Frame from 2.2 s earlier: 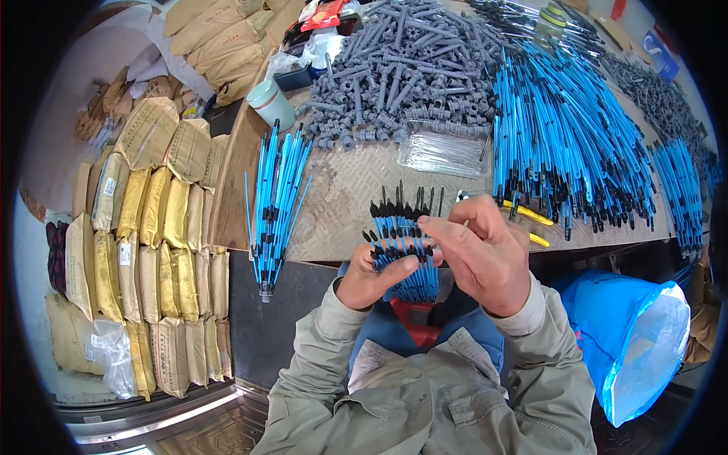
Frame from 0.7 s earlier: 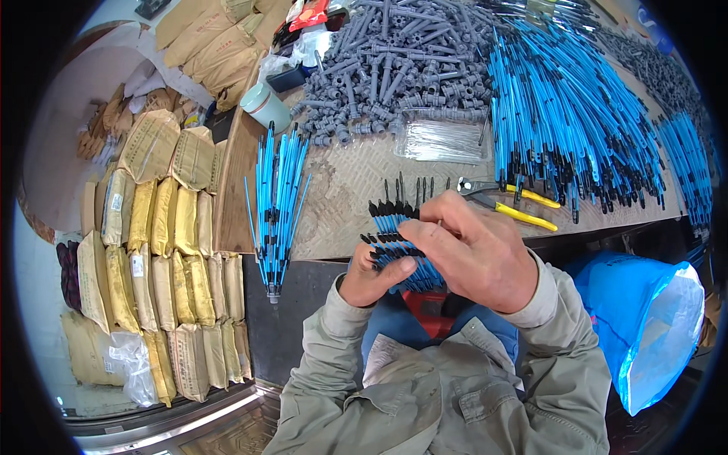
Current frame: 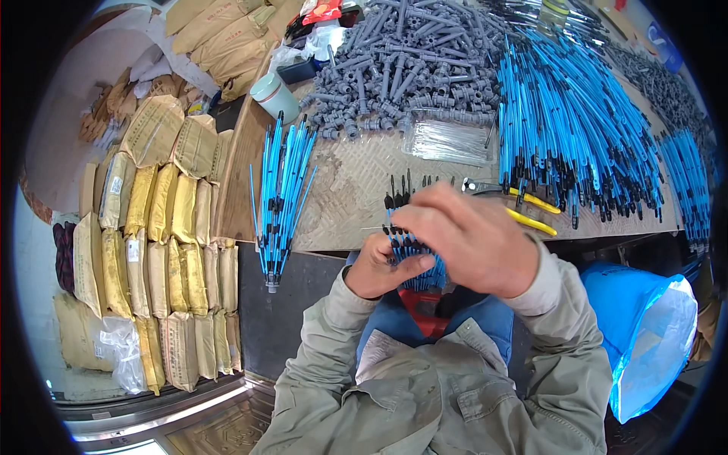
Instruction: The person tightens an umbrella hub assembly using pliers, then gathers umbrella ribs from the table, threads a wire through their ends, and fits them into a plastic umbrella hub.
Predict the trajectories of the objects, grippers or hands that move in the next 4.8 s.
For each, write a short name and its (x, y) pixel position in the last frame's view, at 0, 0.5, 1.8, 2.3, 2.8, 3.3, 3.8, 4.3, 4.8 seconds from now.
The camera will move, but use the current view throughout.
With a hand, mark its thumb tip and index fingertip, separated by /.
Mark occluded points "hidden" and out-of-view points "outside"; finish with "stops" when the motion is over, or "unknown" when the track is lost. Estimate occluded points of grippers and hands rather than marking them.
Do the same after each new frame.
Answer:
thin metal wire: (382, 227) (408, 220) (390, 224) (393, 222) (398, 220) (390, 224) (394, 225) (392, 226) (395, 235)
left hand: (427, 265)/(432, 251) (429, 254)/(442, 240) (428, 255)/(440, 243) (428, 255)/(440, 241) (431, 253)/(441, 241) (428, 255)/(437, 245) (424, 255)/(436, 245) (425, 255)/(434, 240) (425, 263)/(433, 238)
right hand: (431, 245)/(410, 226) (449, 115)/(452, 116) (462, 215)/(453, 204) (461, 213)/(455, 202) (450, 215)/(445, 207) (456, 211)/(432, 197) (462, 214)/(430, 200) (447, 215)/(426, 203) (439, 215)/(427, 201)

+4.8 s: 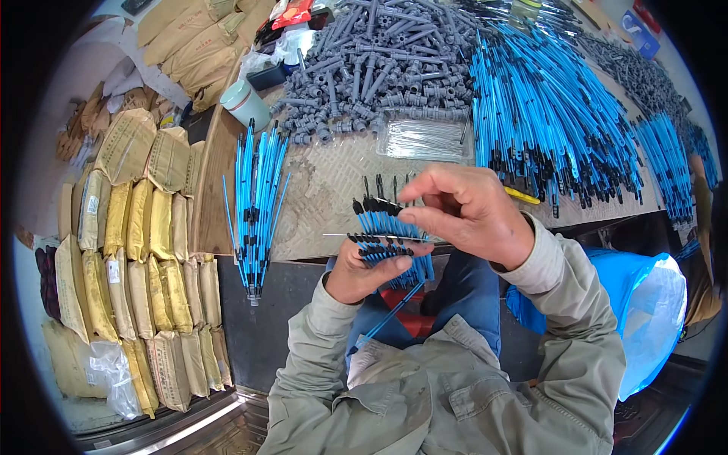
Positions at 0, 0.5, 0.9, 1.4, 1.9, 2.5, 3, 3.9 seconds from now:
bundle of blue umbrella ribs: (389, 239) (389, 238) (390, 240) (385, 248) (386, 253) (385, 250) (379, 254) (382, 263)
thin metal wire: (375, 237) (373, 240) (373, 242) (379, 254) (380, 258) (374, 254) (373, 263) (377, 272)
thin metal wire: (392, 204) (395, 206) (391, 204) (385, 222) (385, 226) hidden hidden hidden
left hand: (408, 262)/(415, 237) (407, 263)/(416, 234) (408, 265)/(417, 243) (399, 278)/(411, 258) (403, 280)/(416, 264) (408, 278)/(418, 263) (407, 282)/(416, 268) (406, 289)/(408, 275)
right hand: (420, 213)/(407, 200) (411, 220)/(393, 203) (404, 219)/(389, 200) (402, 241)/(381, 221) (399, 239)/(382, 220) (395, 225)/(381, 207) (390, 232)/(379, 220) (377, 244)/(366, 222)

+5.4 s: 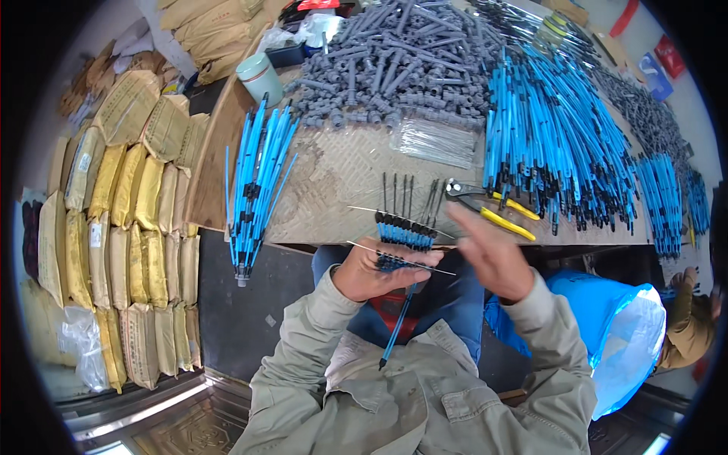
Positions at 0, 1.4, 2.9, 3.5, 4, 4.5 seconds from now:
bundle of blue umbrella ribs: (403, 241) (405, 275) (409, 271) (395, 276) stops
thin metal wire: (400, 258) (399, 295) (411, 312) (385, 328) (390, 326) (393, 325)
thin metal wire: (403, 222) (410, 274) (408, 297) (385, 326) stops
left hand: (421, 279)/(433, 261) (365, 330)/(387, 275) (384, 275)/(424, 231) (377, 272)/(413, 238) (366, 283)/(415, 236) (368, 279)/(413, 236)
right hand: (458, 248)/(450, 219) (406, 232)/(394, 199) (442, 211)/(444, 206) (438, 195)/(435, 191) stops

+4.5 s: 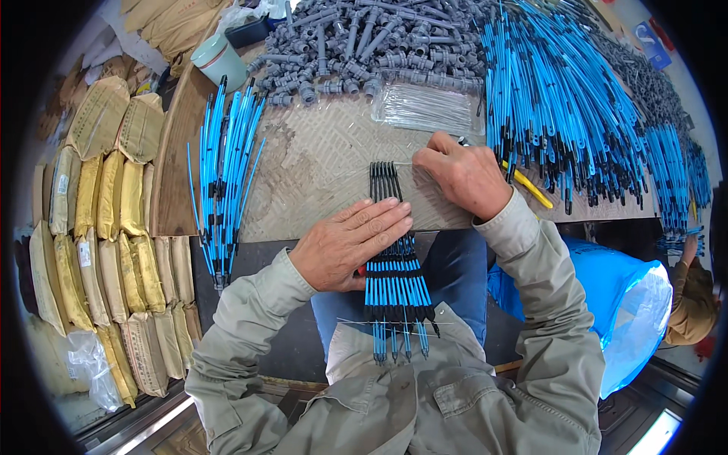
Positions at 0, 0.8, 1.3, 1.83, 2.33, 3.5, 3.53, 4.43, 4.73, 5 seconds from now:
bundle of blue umbrella ribs: (394, 266) (402, 264) (402, 263) (403, 263) (405, 265) (401, 270) (402, 270) (408, 251) (404, 247) (410, 247)
thin metal wire: (392, 323) (399, 313) (406, 311) (400, 304) (406, 303) (395, 246) (396, 245) (417, 211) (418, 220) (422, 208)
thin metal wire: (389, 322) (415, 308) (417, 305) (413, 297) (415, 296) (411, 227) (413, 226) (420, 205) (421, 214) (425, 202)
thin metal wire: (398, 164) (409, 161) (415, 160) (402, 158) (389, 161) (375, 184) (376, 182) (394, 163) stops
left hand: (361, 271)/(409, 221) (363, 264)/(419, 218) (365, 266)/(420, 217) (378, 262)/(418, 216) (387, 266)/(421, 216) (414, 269)/(414, 187) (414, 269)/(414, 187) (419, 253)/(415, 203) (407, 251)/(412, 209) (408, 248)/(412, 204)
right hand: (434, 167)/(427, 163) (432, 164)/(432, 160) (437, 163)/(442, 160) (438, 162)/(434, 156) (439, 163)/(429, 152) (424, 310)/(418, 287) (423, 307)/(417, 284) (484, 255)/(500, 210) (393, 279)/(377, 236) (394, 251)/(384, 231)

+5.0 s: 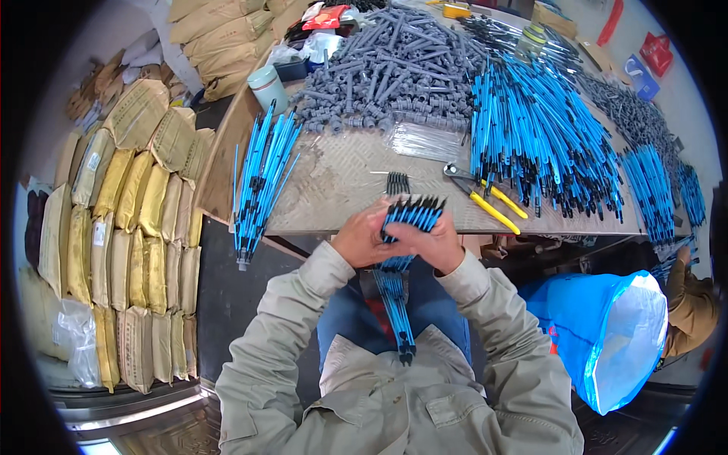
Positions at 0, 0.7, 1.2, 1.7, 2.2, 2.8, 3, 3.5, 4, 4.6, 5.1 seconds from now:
bundle of blue umbrella ribs: (404, 241) (447, 297) (444, 295) (454, 298) (442, 305) (442, 300) stops
thin metal wire: (414, 209) (449, 254) (443, 265) (454, 272) (433, 277) (435, 273) (437, 270) (442, 269) (451, 272) (447, 273) (444, 265)
thin metal wire: (416, 205) (453, 247) (448, 259) (465, 265) (448, 268) (450, 263) (452, 261) (455, 260) (461, 264) (458, 269) (452, 264)
gray plastic umbrella hub: hidden hidden hidden (404, 258) (409, 262) (411, 257) (415, 255) (422, 252) (424, 254) (421, 257) (415, 258)
left hand: (403, 247)/(407, 211) (427, 305)/(432, 291) (334, 117)/(318, 114) (390, 245)/(400, 239) (392, 249)/(406, 245) (390, 249)/(405, 242) (406, 260)/(407, 239) (420, 271)/(416, 240) (421, 276)/(419, 245) (429, 275)/(417, 241) (418, 271)/(411, 245)
right hand: (390, 235)/(383, 222) (436, 276)/(425, 272) (431, 287)/(420, 281) (442, 294)/(431, 291) (426, 301)/(414, 289) (427, 295)/(415, 285) (430, 295)/(419, 282) (432, 288)/(424, 276) (431, 291)/(426, 284) (429, 298)/(424, 284) (444, 273)/(442, 255)

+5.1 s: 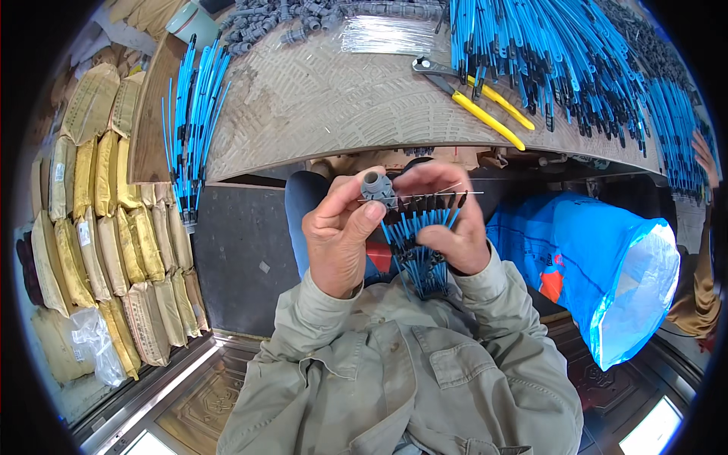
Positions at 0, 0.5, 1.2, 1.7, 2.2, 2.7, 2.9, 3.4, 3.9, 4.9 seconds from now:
bundle of blue umbrella ribs: (421, 239) (420, 239) (417, 244) (424, 245) (419, 239) (419, 240) (416, 241) (419, 242) (444, 240) (444, 241)
thin metal wire: (419, 197) (406, 202) (403, 205) (414, 206) (407, 202) (408, 209) (406, 212) (404, 209) (432, 230) (430, 229)
thin metal wire: (430, 195) (413, 200) (412, 206) (425, 203) (421, 199) (424, 200) (423, 201) (421, 201) (453, 210) (451, 216)
gray plastic umbrella hub: (378, 189) (386, 189) (379, 189) (382, 193) (377, 193) (378, 202) (379, 206) (375, 211) (408, 228) (405, 227)
left hand: (382, 206)/(372, 169) (393, 215)/(379, 173) (381, 209)/(376, 175) (388, 213)/(380, 175) (376, 207)/(372, 173) (375, 222)/(369, 184) (378, 226)/(373, 187) (364, 225)/(388, 194) (407, 252)/(411, 208) (389, 247)/(413, 206)
right hand: (419, 209)/(415, 182) (470, 211)/(457, 188) (464, 216)/(453, 187) (468, 182)/(464, 189) (413, 234)/(416, 197) (397, 238)/(408, 209) (398, 238)/(409, 208) (401, 242)/(405, 217) (420, 264)/(435, 226) (424, 260)/(434, 237)

